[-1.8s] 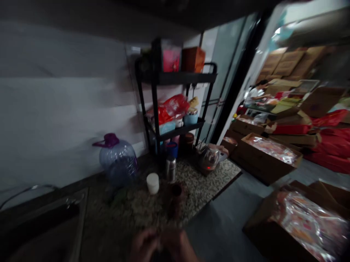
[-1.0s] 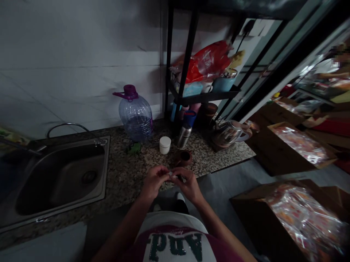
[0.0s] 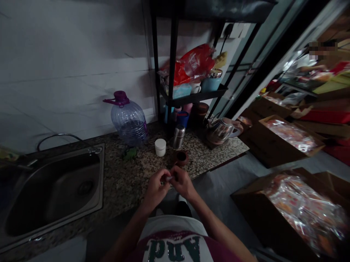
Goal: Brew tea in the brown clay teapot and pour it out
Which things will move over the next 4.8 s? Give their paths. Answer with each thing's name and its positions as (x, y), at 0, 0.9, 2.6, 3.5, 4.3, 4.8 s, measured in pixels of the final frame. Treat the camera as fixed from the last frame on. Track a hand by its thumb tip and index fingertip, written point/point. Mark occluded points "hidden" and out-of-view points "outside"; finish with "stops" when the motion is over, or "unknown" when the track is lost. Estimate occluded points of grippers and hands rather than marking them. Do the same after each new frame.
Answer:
small clear plastic bag of tea leaves: (169, 180) (175, 182) (201, 169) (190, 160) (186, 164) (182, 165)
left hand: (168, 183)/(170, 179) (174, 183)/(173, 174) (201, 172)/(195, 177) (191, 171)/(190, 171) unknown
right hand: (169, 179)/(171, 178) (176, 175)/(177, 177) (213, 155)/(210, 155) (214, 146)/(214, 146) (188, 164)/(186, 167) (176, 178)/(174, 160)

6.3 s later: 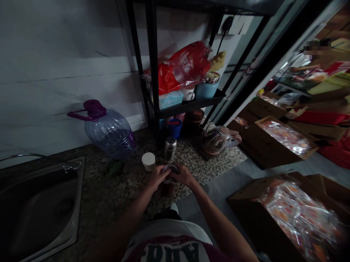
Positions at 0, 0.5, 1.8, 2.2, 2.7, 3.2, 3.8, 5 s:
left hand: (171, 169)/(170, 170) (168, 169)/(164, 171) (164, 167)/(165, 166) (169, 168)/(167, 166) (164, 171)/(164, 170) (167, 167)/(167, 165) (171, 169)/(169, 168) (171, 170)/(170, 167)

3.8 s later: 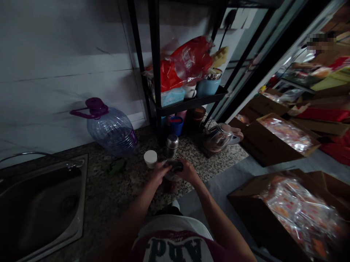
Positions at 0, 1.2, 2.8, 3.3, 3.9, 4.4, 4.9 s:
right hand: (177, 172)/(176, 161) (174, 168)/(175, 163) (176, 171)/(175, 164) (176, 164)/(176, 163) (175, 165)/(176, 163) (178, 173)/(175, 162) (176, 175)/(175, 164)

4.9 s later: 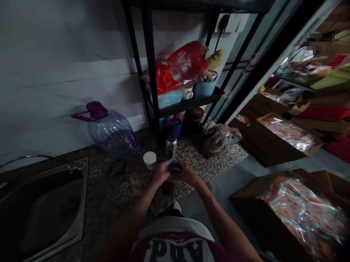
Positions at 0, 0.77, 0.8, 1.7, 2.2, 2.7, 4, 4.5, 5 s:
right hand: (176, 176)/(175, 165) (177, 174)/(177, 165) (177, 173)/(177, 165) (176, 171)/(177, 167) (179, 163)/(180, 166) (176, 164)/(177, 165) (177, 164)/(177, 167) (176, 166)/(176, 167) (176, 166)/(175, 164)

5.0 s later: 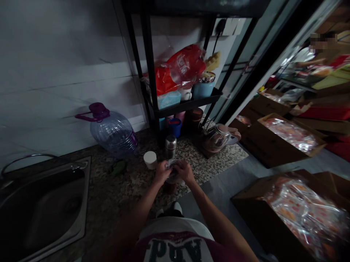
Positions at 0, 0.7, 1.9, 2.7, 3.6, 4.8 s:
left hand: (171, 169)/(171, 166) (170, 161)/(168, 163) (172, 168)/(171, 166) (169, 169)/(170, 165) (173, 170)/(173, 163) (172, 171)/(173, 166)

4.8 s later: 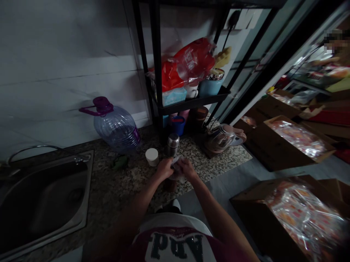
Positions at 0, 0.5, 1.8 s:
right hand: (177, 159)/(178, 165) (176, 166)/(175, 166) (177, 164)/(178, 167)

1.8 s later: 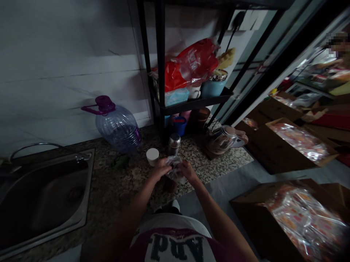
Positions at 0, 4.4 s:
left hand: (171, 168)/(174, 163) (165, 176)/(163, 176)
right hand: (178, 164)/(178, 168) (245, 129)/(239, 137)

